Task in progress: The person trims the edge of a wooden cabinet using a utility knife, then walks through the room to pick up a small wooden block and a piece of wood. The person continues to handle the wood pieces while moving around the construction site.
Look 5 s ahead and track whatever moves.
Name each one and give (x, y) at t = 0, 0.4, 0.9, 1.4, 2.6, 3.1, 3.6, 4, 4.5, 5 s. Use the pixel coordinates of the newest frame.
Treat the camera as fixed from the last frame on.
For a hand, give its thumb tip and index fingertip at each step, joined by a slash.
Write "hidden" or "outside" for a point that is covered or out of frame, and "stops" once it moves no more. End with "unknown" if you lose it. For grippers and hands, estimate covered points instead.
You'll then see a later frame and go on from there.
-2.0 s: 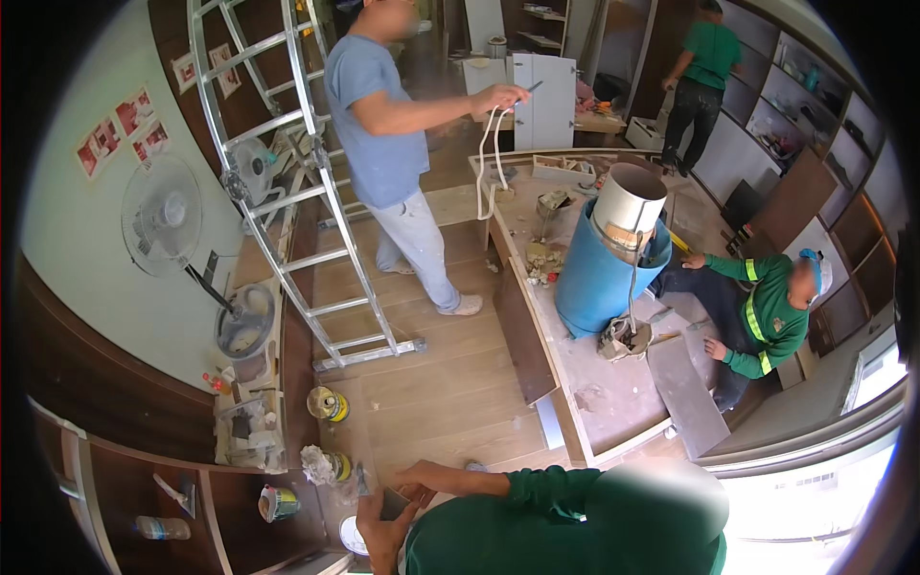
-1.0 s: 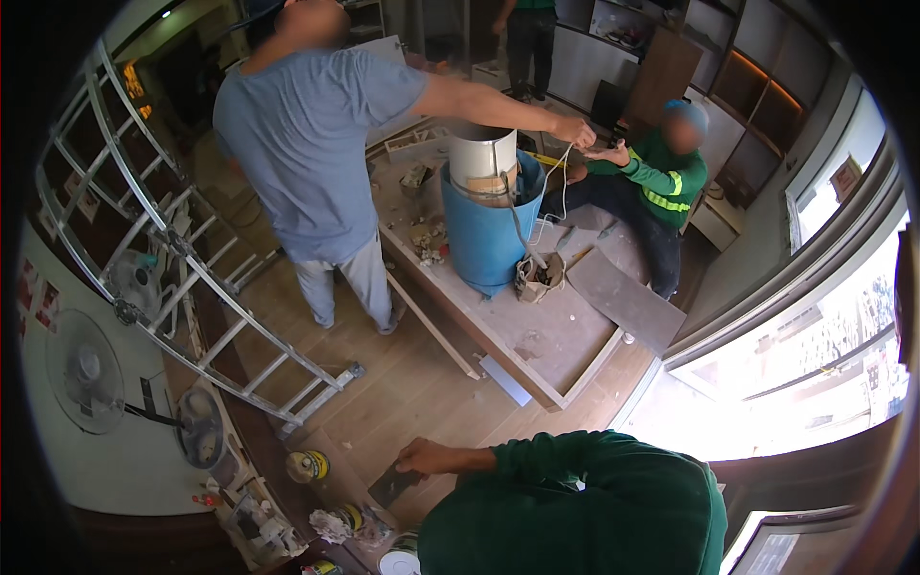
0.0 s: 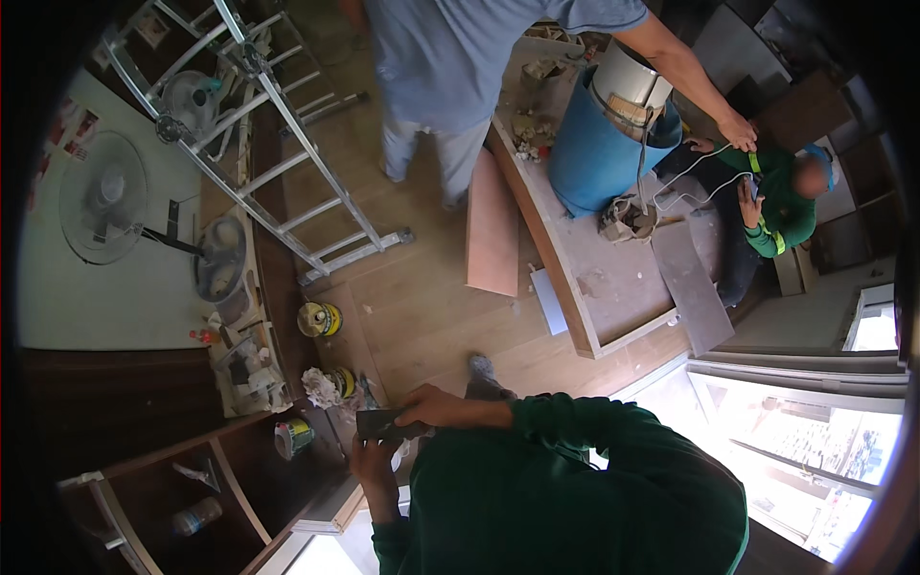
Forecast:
dark sandpaper sheet: (388, 424) (358, 417) (386, 427) (427, 419) (439, 395) (436, 391) (429, 393) (397, 387) (368, 385) (371, 372)
left hand: (390, 438)/(383, 430) (352, 427)/(348, 422) (372, 427)/(375, 427) (416, 419)/(421, 422) (424, 397)/(427, 397) (424, 392)/(426, 393) (416, 395)/(416, 394) (382, 388)/(383, 387) (351, 383)/(350, 378) (360, 370)/(360, 364)
right hand: (397, 420)/(398, 421) (402, 369)/(405, 377) (451, 268)/(479, 257) (491, 265)/(502, 249) (521, 287)/(523, 273) (548, 282)/(557, 276) (537, 300)/(542, 299) (549, 334)/(554, 333) (544, 333)/(545, 330) (533, 301)/(538, 300)

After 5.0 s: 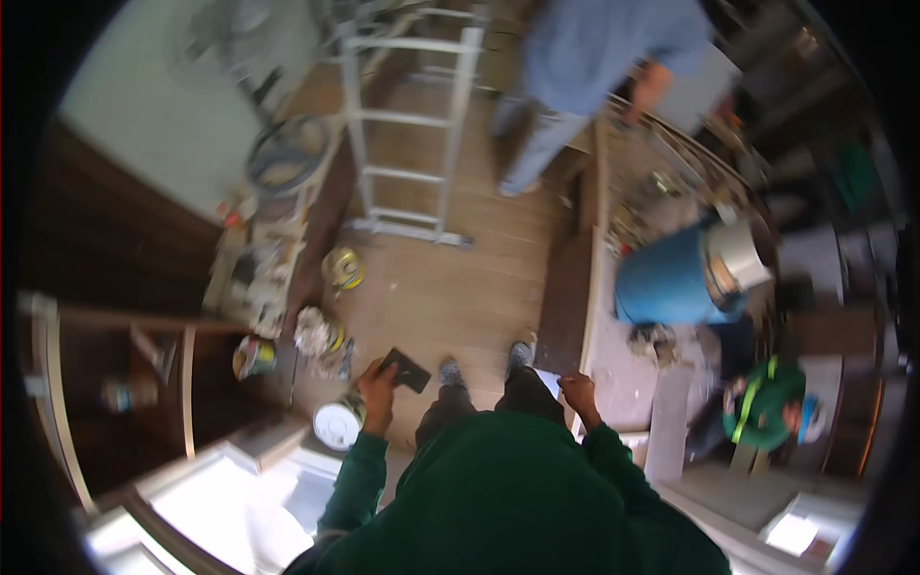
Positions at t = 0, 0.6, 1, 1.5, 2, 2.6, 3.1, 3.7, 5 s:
dark sandpaper sheet: (405, 371) (444, 388) (371, 449) (273, 526) (277, 516) (181, 455) (200, 464) (194, 453) (188, 462)
left hand: (396, 364)/(396, 358) (429, 393)/(422, 381) (360, 457)/(347, 446) (261, 529)/(260, 517) (269, 515)/(267, 509) (185, 455)/(182, 457) (200, 465)/(195, 470) (200, 453)/(190, 462) (176, 469)/(182, 458)
right hand: (560, 379)/(563, 380) (432, 367)/(430, 366) (356, 426)/(357, 422) (110, 473)/(102, 457) unknown

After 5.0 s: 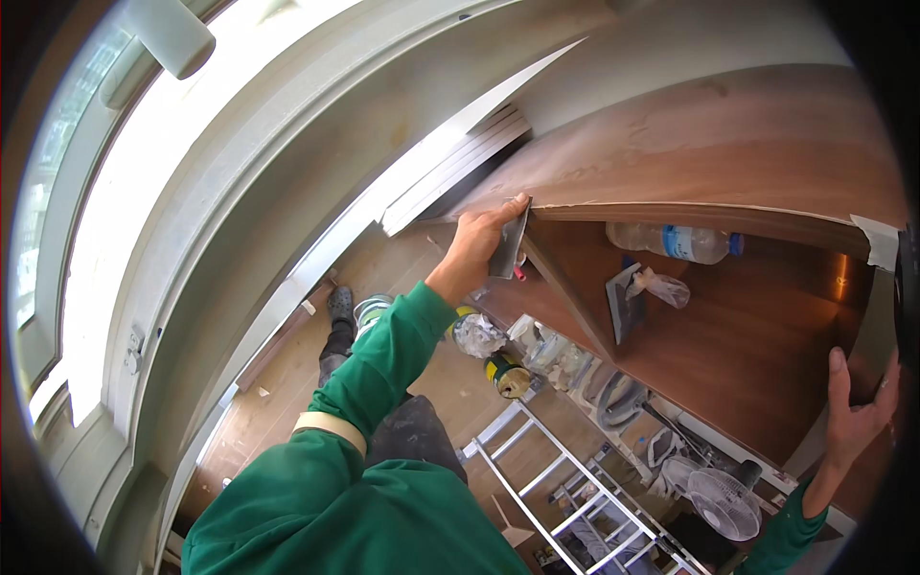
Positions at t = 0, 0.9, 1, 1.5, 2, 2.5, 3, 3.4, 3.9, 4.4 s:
dark sandpaper sheet: (509, 244) (508, 242) (454, 261) (520, 247) (491, 232) (498, 239) (497, 237) (460, 234) (564, 217) (539, 213)
left hand: (519, 195)/(522, 223) (524, 204)/(517, 233) (464, 224)/(469, 248) (539, 257)/(522, 210) (492, 203)/(498, 211) (517, 197)/(515, 226) (514, 198)/(512, 224) (471, 199)/(472, 208) (542, 239)/(553, 209) (528, 234)/(544, 203)
right hand: (851, 356)/(886, 329) (849, 357)/(888, 324) (851, 362)/(888, 335) (851, 372)/(885, 352) (849, 377)/(884, 353) (851, 367)/(891, 344) (848, 361)/(886, 334) (850, 364)/(889, 339) (848, 368)/(890, 343) (847, 361)/(889, 330)

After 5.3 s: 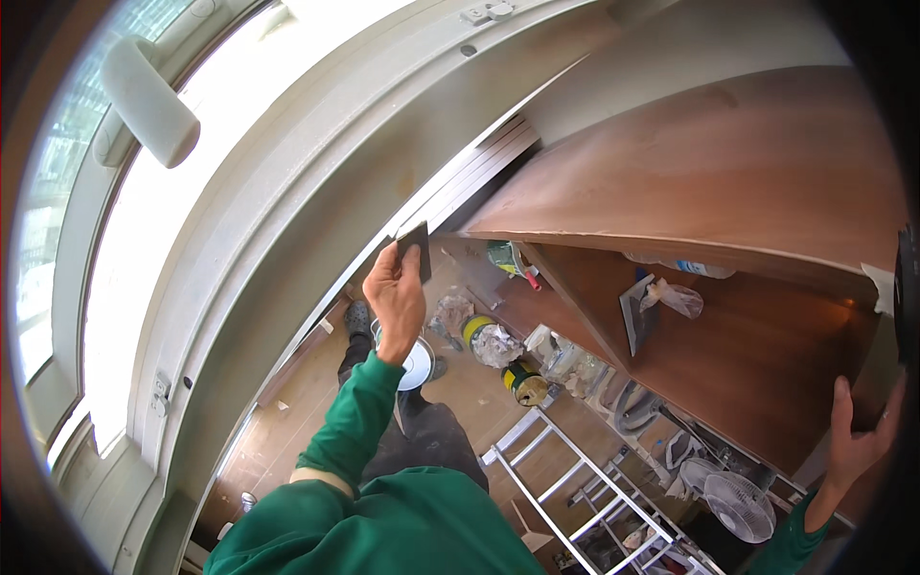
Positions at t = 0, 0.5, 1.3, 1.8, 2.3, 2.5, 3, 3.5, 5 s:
dark sandpaper sheet: (417, 252) (561, 276) (562, 275) (553, 271) (410, 333) (429, 328) (494, 275) (473, 281) (520, 535)
left hand: (417, 253)/(415, 241) (533, 283)/(557, 266) (569, 218)/(570, 249) (560, 215)/(565, 244) (406, 286)/(424, 307) (434, 294)/(449, 294) (505, 256)/(508, 215) (496, 258)/(494, 219) (540, 538)/(537, 517)

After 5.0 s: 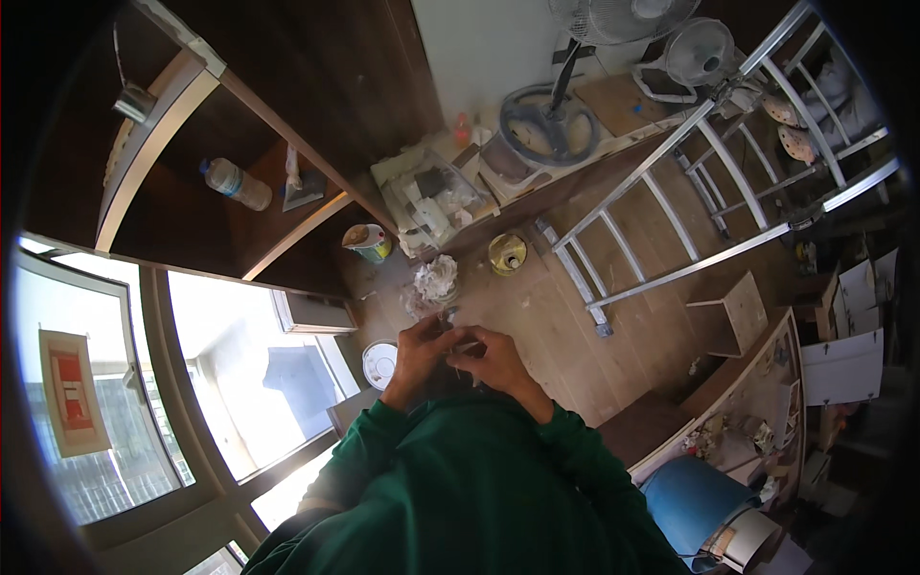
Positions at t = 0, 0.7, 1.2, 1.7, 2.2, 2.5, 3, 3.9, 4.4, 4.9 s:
dark sandpaper sheet: (457, 352) (377, 363) (330, 358) (286, 296) (265, 291) (265, 294) (262, 306) hidden hidden hidden
left hand: (460, 331)/(451, 321) (367, 337)/(370, 330) (310, 333)/(310, 330) (284, 288)/(273, 283) (264, 290)/(259, 282) (258, 287)/(256, 286) (251, 291)/(250, 288) (254, 287)/(252, 282) (305, 349)/(306, 345) (358, 391)/(361, 391)
right hand: (451, 359)/(455, 334) (454, 323)/(455, 320) (460, 286)/(462, 284) (440, 377)/(448, 374) (437, 366)/(444, 365) (382, 303)/(386, 297) (434, 299)/(440, 298) (525, 365)/(526, 366) (480, 389)/(476, 387) (509, 395)/(514, 393)

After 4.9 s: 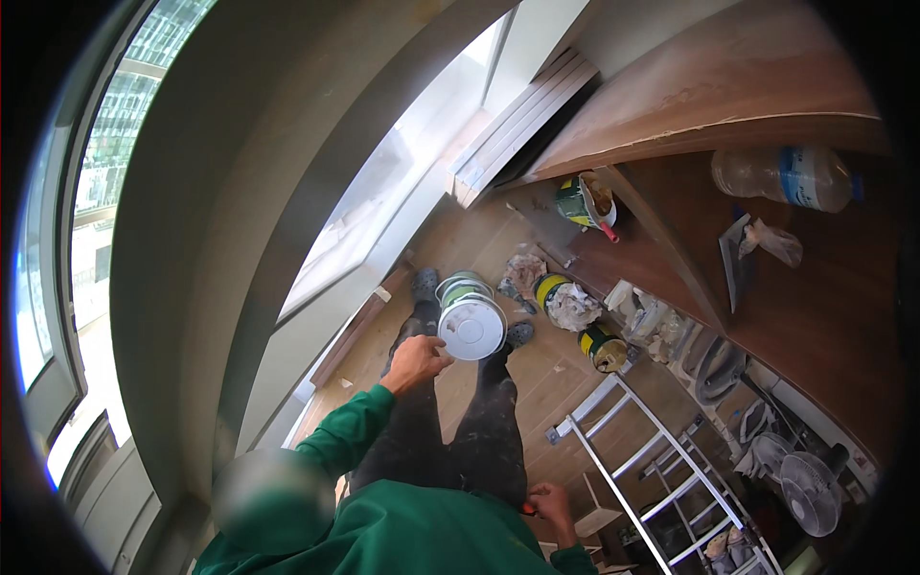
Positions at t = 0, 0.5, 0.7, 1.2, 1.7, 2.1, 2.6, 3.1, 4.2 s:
orange and silver utility knife: (529, 507) (548, 514) (586, 481) (605, 263) (585, 220) (577, 229) (586, 216) (582, 214) (580, 210)
left hand: (449, 360)/(441, 346) (480, 325)/(475, 311) (554, 227)/(551, 199) (569, 154)/(565, 149) (583, 219)/(587, 221) (576, 207)/(589, 211) (594, 205)/(601, 200) (589, 204)/(594, 197) (586, 203)/(583, 181)
right hand: (530, 495)/(531, 495) (555, 514)/(551, 516) (592, 487)/(579, 485) (611, 293)/(597, 254) (584, 254)/(578, 248) (572, 240)/(556, 228) (590, 229)/(567, 220) (579, 225)/(563, 210) (583, 223)/(567, 207)

